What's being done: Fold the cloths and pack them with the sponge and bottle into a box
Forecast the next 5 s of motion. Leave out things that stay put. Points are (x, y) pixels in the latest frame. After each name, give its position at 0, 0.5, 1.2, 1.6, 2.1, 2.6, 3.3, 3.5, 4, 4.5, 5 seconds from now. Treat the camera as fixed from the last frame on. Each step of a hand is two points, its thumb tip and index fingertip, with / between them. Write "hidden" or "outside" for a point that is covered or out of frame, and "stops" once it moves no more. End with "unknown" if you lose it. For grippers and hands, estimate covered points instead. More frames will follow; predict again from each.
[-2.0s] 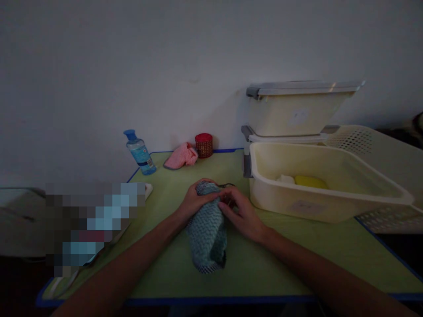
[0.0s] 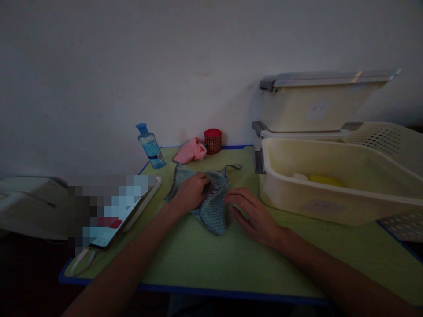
blue-green textured cloth: (208, 194) (207, 186) (212, 186) (218, 186) (220, 184) (220, 183) (215, 183) (215, 185) (215, 186) (213, 188) (203, 174)
left hand: (209, 188)/(213, 187) (218, 210)/(221, 184) (216, 210)/(224, 184) (219, 190)/(220, 186) (211, 184)/(215, 183) (185, 165)/(191, 162) (180, 161)/(184, 163) (181, 161)/(186, 164) (184, 164)/(189, 170) (180, 164)/(186, 165) (131, 114)/(142, 112)
right hand: (231, 207)/(221, 204) (222, 218)/(211, 198) (220, 219)/(218, 192) (229, 216)/(222, 217) (240, 193)/(237, 194) (243, 190)/(242, 190) (238, 193)/(236, 194) (233, 199)/(231, 200) (237, 193)/(234, 195) (240, 201)/(235, 201) (289, 135)/(286, 141)

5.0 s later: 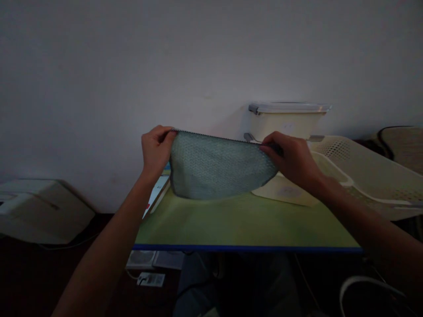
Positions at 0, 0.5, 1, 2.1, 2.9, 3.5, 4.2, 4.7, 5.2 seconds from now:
blue-green textured cloth: (215, 166) (213, 155) (217, 211) (220, 230) (222, 218) (222, 219) (221, 224) (225, 228) (227, 228)
left hand: (172, 130)/(177, 129) (165, 123)/(168, 121) (174, 232)/(184, 235) (164, 252)/(160, 257) (190, 200)/(190, 203) (190, 200)/(188, 204) (191, 201)/(190, 203) (191, 207)/(192, 207) (192, 212)/(195, 208)
right hand: (261, 145)/(260, 148) (264, 127)/(260, 127) (255, 230)/(248, 234) (285, 247)/(272, 243) (252, 197)/(249, 196) (250, 199)/(245, 198) (250, 205)/(248, 207) (256, 209)/(254, 211) (256, 202)/(257, 207)

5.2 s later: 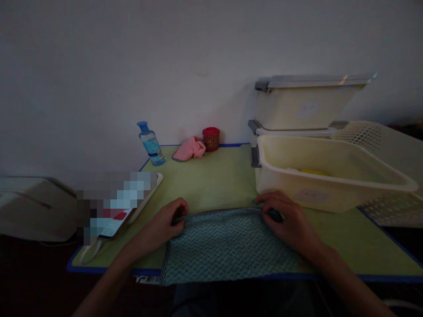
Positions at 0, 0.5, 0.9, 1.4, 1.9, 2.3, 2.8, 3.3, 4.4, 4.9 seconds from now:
blue-green textured cloth: (227, 245) (230, 242) (231, 243) (231, 237) (227, 235) (224, 234) (221, 231) (220, 232) (218, 218) (217, 208)
left hand: (181, 221)/(186, 216) (187, 217)/(181, 218) (187, 216)/(183, 219) (182, 219)/(187, 211) (182, 206)/(182, 207) (181, 202)/(178, 203) (178, 200)/(173, 202) (176, 203)/(170, 202) (167, 186)/(169, 186) (163, 181)/(165, 179)
right hand: (265, 209)/(267, 217) (265, 207)/(272, 216) (264, 207)/(270, 216) (265, 204)/(271, 214) (266, 203)/(269, 212) (265, 204)/(268, 211) (264, 206)/(268, 212) (264, 207)/(271, 216) (270, 200)/(268, 205) (282, 194)/(285, 203)

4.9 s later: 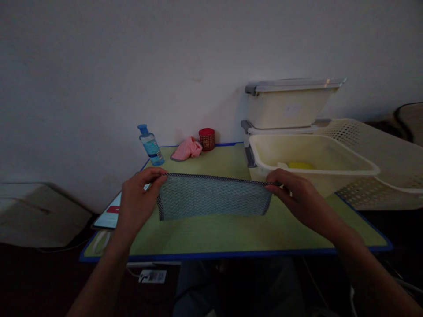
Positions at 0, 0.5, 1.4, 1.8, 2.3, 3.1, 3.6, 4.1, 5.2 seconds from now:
blue-green textured cloth: (213, 196) (212, 203) (214, 209) (215, 220) (216, 224) (214, 225) (218, 226) (216, 227) (214, 227)
left hand: (165, 176)/(166, 175) (165, 181)/(165, 177) (165, 190)/(165, 192) (163, 192)/(164, 192) (185, 201)/(187, 196) unknown
right hand: (267, 182)/(270, 190) (265, 192)/(268, 194) (263, 192)/(267, 199) (268, 189)/(270, 197) (253, 198)/(246, 195) (227, 233)/(221, 204) (201, 195)/(200, 198) (201, 201)/(201, 201) (201, 197)/(200, 200)

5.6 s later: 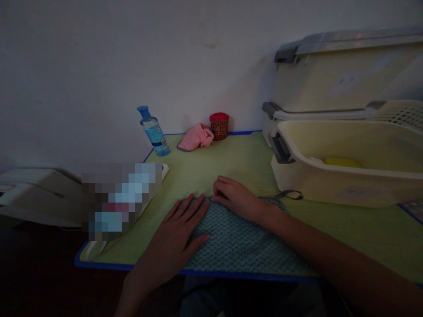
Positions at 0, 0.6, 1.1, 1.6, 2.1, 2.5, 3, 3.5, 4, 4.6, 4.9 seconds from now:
blue-green textured cloth: (231, 236) (234, 232) (233, 232) (234, 233) (235, 233) (224, 217) (222, 216) (221, 216) (222, 217) (220, 212) (226, 203)
right hand: (212, 199)/(216, 198) (217, 194)/(217, 197) (215, 217)/(208, 195) (249, 234)/(242, 199) (254, 236)/(246, 199) (240, 221)/(236, 190) (239, 224)/(232, 191) (240, 256)/(218, 221) (238, 259)/(224, 204) (247, 254)/(228, 216) (251, 251)/(229, 215)

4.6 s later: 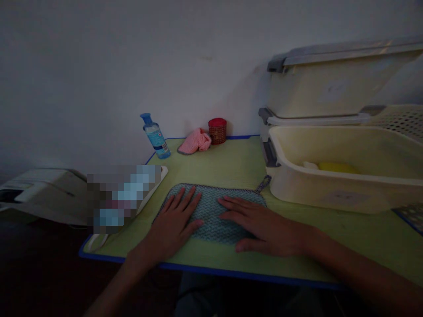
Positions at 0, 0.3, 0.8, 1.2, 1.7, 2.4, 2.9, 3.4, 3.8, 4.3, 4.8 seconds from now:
blue-green textured cloth: (211, 213) (218, 204) (220, 198) (220, 196) (218, 198) (222, 195) (221, 193) (220, 193) (220, 192) (224, 192) (225, 194)
left hand: (201, 219)/(201, 194) (205, 191)/(210, 176) (215, 175)/(217, 163) (214, 173)/(214, 160) (231, 181)/(230, 167) (220, 168)/(215, 156) (202, 156)/(196, 153) (200, 161)/(191, 149) (201, 155)/(202, 153) (218, 171)/(220, 165) (216, 213)/(224, 211)
right hand: (232, 253)/(219, 217) (236, 250)/(219, 216) (229, 276)/(211, 220) (232, 270)/(215, 222) (225, 232)/(216, 210) (224, 234)/(216, 209) (225, 237)/(216, 212) (225, 238)/(216, 212) (225, 238)/(216, 212) (225, 238)/(216, 212) (229, 231)/(221, 221)

